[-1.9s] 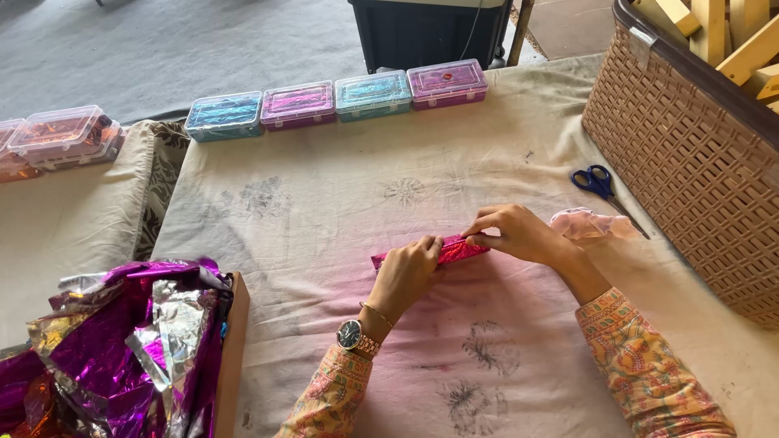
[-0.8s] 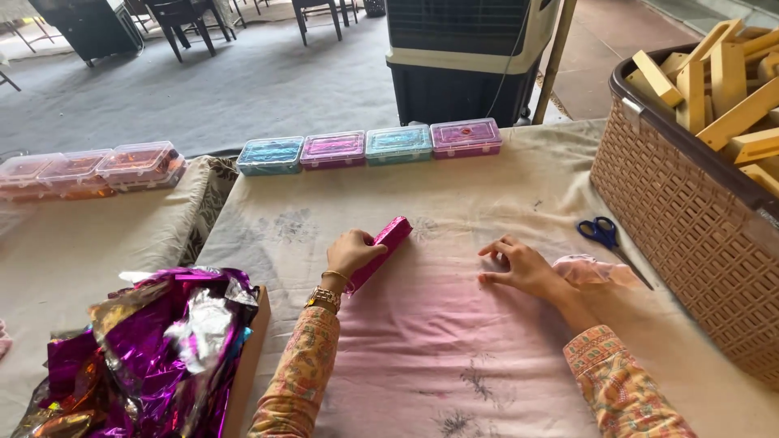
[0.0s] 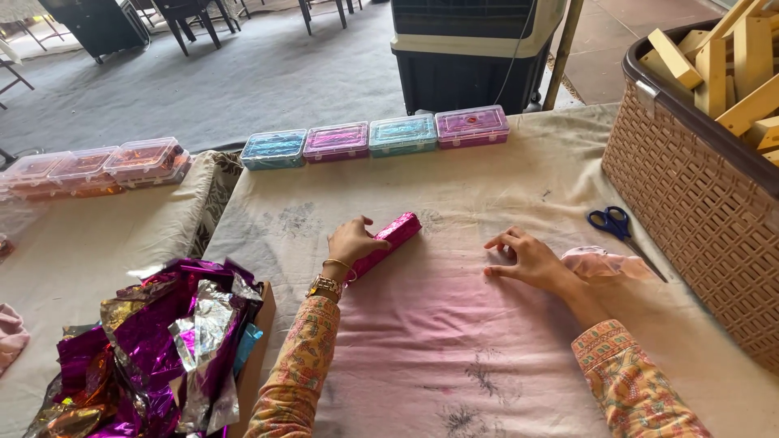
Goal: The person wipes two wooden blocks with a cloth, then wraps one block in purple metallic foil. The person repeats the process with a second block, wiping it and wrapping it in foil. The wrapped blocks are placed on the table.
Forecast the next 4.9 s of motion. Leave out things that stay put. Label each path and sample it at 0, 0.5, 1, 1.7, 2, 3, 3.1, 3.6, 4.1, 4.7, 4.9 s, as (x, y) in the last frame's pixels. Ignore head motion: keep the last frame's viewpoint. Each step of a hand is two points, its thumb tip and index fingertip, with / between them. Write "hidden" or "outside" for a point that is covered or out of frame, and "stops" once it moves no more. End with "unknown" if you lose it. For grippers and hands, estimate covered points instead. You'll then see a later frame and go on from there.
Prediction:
small pale pink cloth: (605, 264) (605, 264) (605, 264) (588, 243) (525, 242) (523, 317) stops
left hand: (389, 246)/(370, 226) (383, 239)/(372, 235) (384, 234)/(367, 223) (459, 205)/(441, 173) (517, 261)/(528, 228) (529, 288)/(509, 289) stops
right hand: (487, 272)/(487, 248) (487, 274)/(489, 251) (486, 273)/(488, 251) (595, 242)/(600, 235) (532, 246)/(524, 228) outside outside outside outside outside outside

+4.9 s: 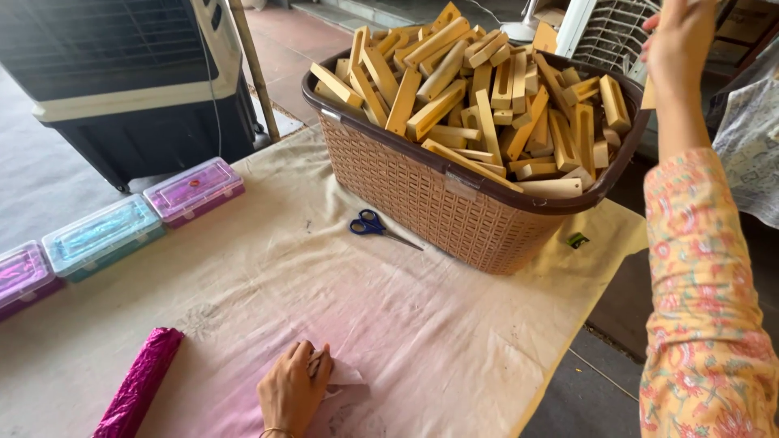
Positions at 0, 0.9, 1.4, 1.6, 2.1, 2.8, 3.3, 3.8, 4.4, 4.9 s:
small pale pink cloth: (342, 376) (292, 369) outside outside (224, 384) (321, 347) (298, 372) (297, 400) (291, 365) (298, 352)
slotted wooden block: (651, 88) (407, 298) outside outside outside (261, 407) (275, 397) (287, 389) (282, 403) (280, 403)
slotted wooden block: hidden hidden (231, 402) (267, 347) stops
left hand: (327, 349)/(310, 361) (287, 346)/(275, 357) outside outside (178, 383)/(177, 369) (245, 426)/(232, 394) (265, 409)/(255, 405) (300, 426)/(276, 397) outside/(279, 409) (297, 437)/(275, 403)

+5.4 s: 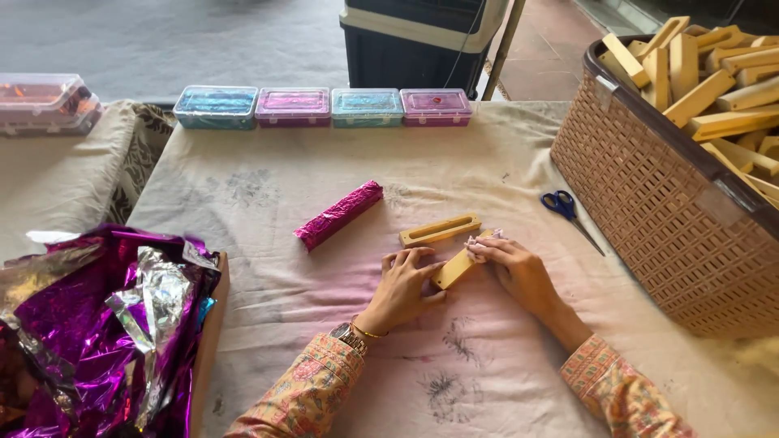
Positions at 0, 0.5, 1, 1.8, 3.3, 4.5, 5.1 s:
small pale pink cloth: (481, 246) (484, 246) (461, 267) (488, 238) (459, 253) (492, 232) (479, 243)
slotted wooden block: (461, 262) (467, 262) (475, 257) (463, 259) (471, 249) stops
left hand: (445, 297)/(443, 264) (449, 296)/(446, 263) (449, 298)/(448, 263) (448, 295)/(443, 259) (446, 286)/(440, 261) (449, 281)/(445, 258) (440, 280)/(444, 241)
right hand: (486, 261)/(472, 247) (485, 261)/(473, 246) (473, 272)/(466, 262) (494, 256)/(481, 241) (474, 266)/(461, 250) (494, 245)/(486, 230) (487, 253)/(476, 239)

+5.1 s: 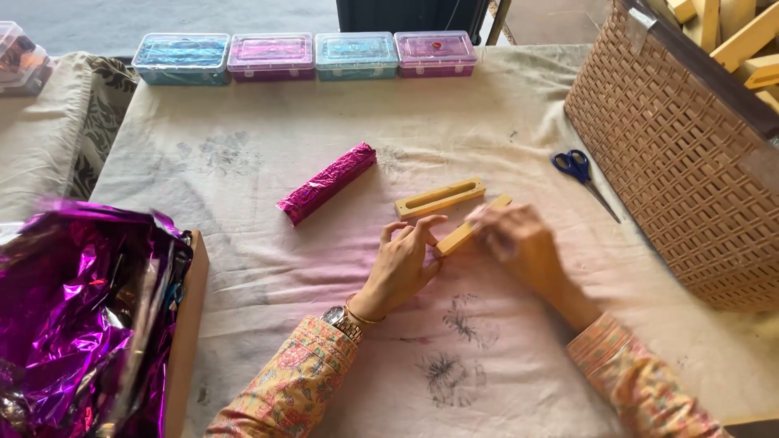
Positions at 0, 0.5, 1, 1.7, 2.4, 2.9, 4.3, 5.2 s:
small pale pink cloth: (482, 219) (468, 232) (445, 249) (498, 211) (455, 266) (460, 265) (450, 259) (445, 247)
slotted wooden block: (472, 226) (475, 227) (479, 225) (470, 235) (486, 242) (483, 245) stops
left hand: (440, 260)/(443, 218) (440, 262)/(445, 221) (440, 261)/(446, 223) (444, 265)/(447, 238) (457, 278)/(453, 235) (457, 281)/(452, 233) stops
right hand: (491, 230)/(479, 215) (483, 242)/(473, 222) (466, 256)/(459, 241) (501, 227)/(492, 210) (462, 272)/(462, 250) (470, 264)/(463, 251) (461, 266)/(451, 248) (463, 260)/(452, 245)

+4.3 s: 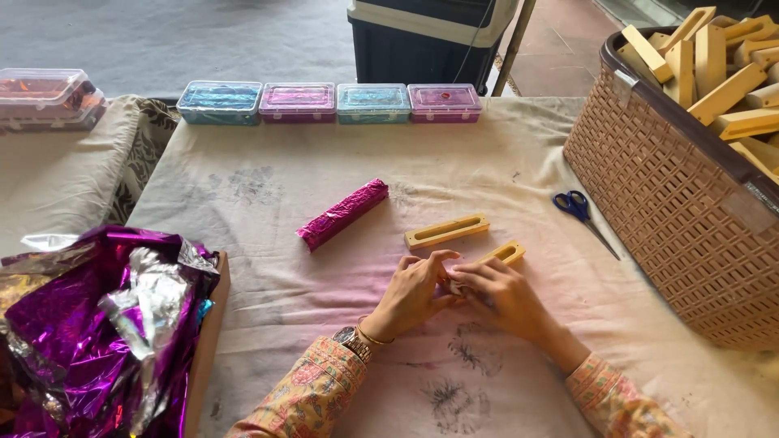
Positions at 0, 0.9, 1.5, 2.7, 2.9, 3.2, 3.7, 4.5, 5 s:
small pale pink cloth: (456, 282) (451, 270) (494, 247) (471, 261) (444, 272) (467, 263) (453, 280) (478, 251) (448, 276)
slotted wooden block: (487, 265) (483, 264) (475, 268) (471, 255) stops
left hand: (460, 300)/(455, 254) (460, 298)/(455, 253) (460, 301)/(451, 257) (443, 277)/(438, 242) (440, 277)/(441, 242) (440, 279)/(454, 249) (445, 275)/(451, 247) (450, 284)/(461, 245) (457, 286)/(443, 242)
right hand: (467, 289)/(457, 271) (469, 283)/(458, 268) (495, 258)/(485, 245) (481, 268)/(467, 249) (464, 283)/(448, 268) (482, 265)/(471, 251) (468, 280)/(455, 262) (488, 260)/(481, 244) (471, 281)/(457, 262)

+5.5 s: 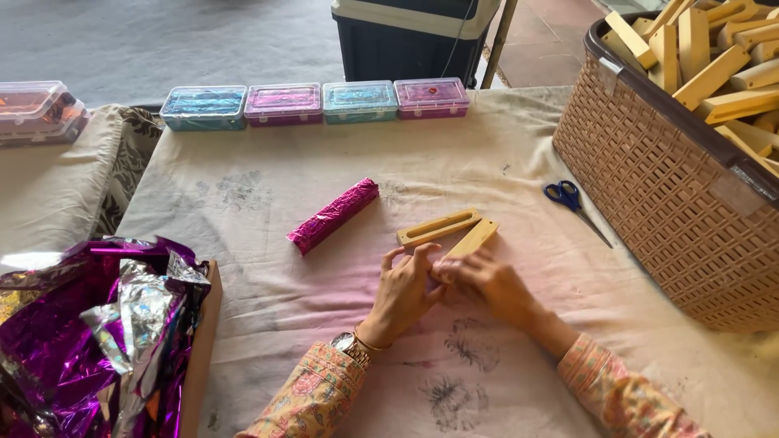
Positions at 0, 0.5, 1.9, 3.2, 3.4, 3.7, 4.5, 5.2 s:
small pale pink cloth: (443, 271) (460, 249) (444, 263) (485, 257) (471, 269) (496, 245) (464, 269) (488, 235)
slotted wooden block: (466, 248) (465, 249) (468, 256) (470, 265) (474, 262) (472, 264) (474, 262) (419, 216)
left hand: (447, 286)/(436, 245) (446, 286)/(436, 247) (435, 272)/(430, 257) (458, 296)/(447, 243) (456, 294)/(447, 245) (456, 293)/(446, 247) (455, 293)/(445, 252) (401, 231)/(377, 223)
right hand: (460, 276)/(443, 261) (464, 267)/(451, 249) (466, 269)/(449, 253) (482, 268)/(473, 262) (478, 270)/(472, 264) (491, 263)/(481, 257) (471, 276)/(461, 268) (501, 237)/(496, 222)

